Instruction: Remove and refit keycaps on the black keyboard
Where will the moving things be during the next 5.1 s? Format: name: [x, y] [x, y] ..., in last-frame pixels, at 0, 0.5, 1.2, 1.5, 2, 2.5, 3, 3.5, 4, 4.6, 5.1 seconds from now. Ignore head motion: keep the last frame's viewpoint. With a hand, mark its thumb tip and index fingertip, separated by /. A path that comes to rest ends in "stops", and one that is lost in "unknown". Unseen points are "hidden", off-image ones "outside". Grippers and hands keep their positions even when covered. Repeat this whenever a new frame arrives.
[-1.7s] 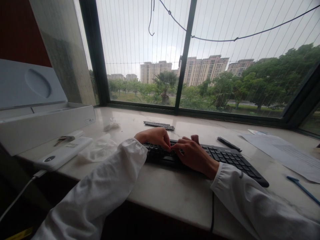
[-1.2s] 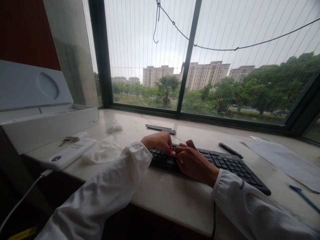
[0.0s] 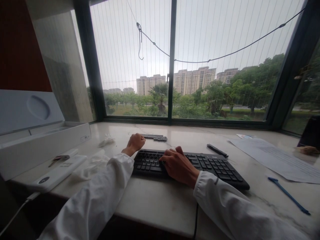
left hand: [143, 139]/[142, 144] [146, 135]/[142, 145] [146, 136]/[142, 144] [146, 137]/[142, 146] [147, 135]/[144, 143] [155, 137]/[151, 140] [156, 137]/[153, 137] [166, 147]/[168, 149] [167, 149]/[168, 150] [164, 156]/[162, 159] [162, 160]/[164, 158]
right hand: [167, 162]/[161, 162] [167, 162]/[160, 163] [169, 161]/[160, 161] [170, 161]/[161, 162] [171, 154]/[168, 155] [171, 155]/[170, 156] [171, 154]/[170, 156] [172, 154]/[169, 153] [169, 151]/[170, 149] [165, 161]/[165, 158] [165, 163]/[166, 163]

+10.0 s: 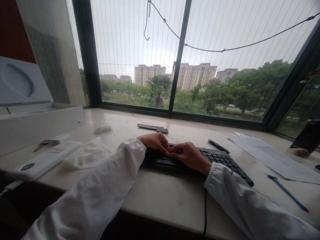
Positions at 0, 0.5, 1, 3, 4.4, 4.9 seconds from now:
small black keycap: [169, 153] [168, 154] [164, 146] hidden hidden hidden
left hand: [170, 155]/[169, 153] [168, 159]/[162, 148] [166, 147]/[158, 144] [162, 130]/[157, 132] [175, 147]/[173, 149] [172, 153]/[172, 153]
right hand: [170, 155]/[170, 155] [173, 155]/[172, 160] [173, 151]/[174, 158] [185, 142]/[184, 146] [174, 151]/[174, 147] [176, 156]/[176, 156]

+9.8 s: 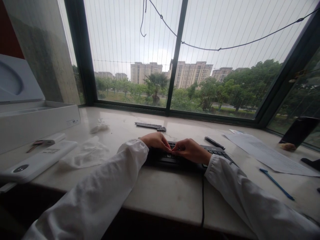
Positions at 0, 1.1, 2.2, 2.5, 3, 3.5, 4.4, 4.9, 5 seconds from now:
small black keycap: [171, 151] [170, 151] hidden hidden hidden hidden [146, 126] hidden hidden
small white prying pick: hidden hidden [176, 146] [177, 140] [178, 142] [182, 135] [181, 133] stops
left hand: [172, 153]/[169, 150] [171, 154]/[164, 146] [150, 132]/[150, 131] [148, 133]/[149, 132] [146, 133]/[147, 132] [144, 130]/[144, 131] [149, 129]/[145, 128] unknown
right hand: [173, 153]/[174, 154] [171, 152]/[173, 155] [173, 148]/[173, 149] [178, 140]/[178, 142] [179, 141]/[178, 142] [184, 139]/[182, 141] [182, 142]/[181, 139] stops

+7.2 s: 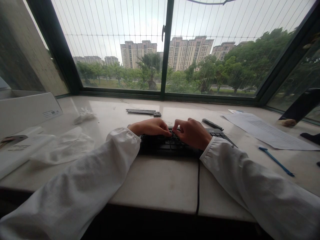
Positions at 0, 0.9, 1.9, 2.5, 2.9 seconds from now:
right hand: [175, 130]/[174, 129] [170, 139]/[171, 136] [171, 138]/[171, 137] [171, 139]/[171, 137] [171, 140]/[173, 139]

